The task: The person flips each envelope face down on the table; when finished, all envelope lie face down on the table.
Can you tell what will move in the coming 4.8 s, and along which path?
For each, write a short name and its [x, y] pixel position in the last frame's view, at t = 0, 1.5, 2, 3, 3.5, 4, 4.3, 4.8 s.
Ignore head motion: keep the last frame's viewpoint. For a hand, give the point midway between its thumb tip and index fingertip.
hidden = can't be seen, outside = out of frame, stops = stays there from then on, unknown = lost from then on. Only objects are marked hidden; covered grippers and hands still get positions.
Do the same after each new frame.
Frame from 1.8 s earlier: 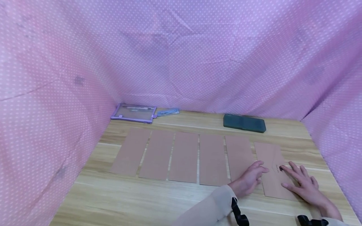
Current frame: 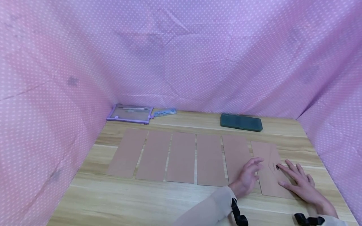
brown paper envelope: [270, 168] [271, 168] [272, 169] [278, 174] [278, 174] [282, 178] [285, 180] [289, 183]
left hand: [264, 165] [257, 158] [261, 157] [275, 170] [277, 179] [281, 186] [279, 187] [278, 187]
right hand: [281, 174] [276, 170] [274, 169] [282, 169] unknown

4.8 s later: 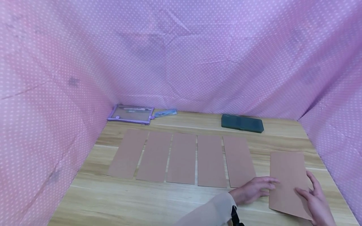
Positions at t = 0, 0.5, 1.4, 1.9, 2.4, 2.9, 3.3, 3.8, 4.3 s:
brown paper envelope: [290, 184] [290, 184] [281, 173] [273, 168] [271, 165] [270, 164] stops
left hand: [279, 188] [276, 184] [266, 170] [260, 165] [258, 163] [261, 167] stops

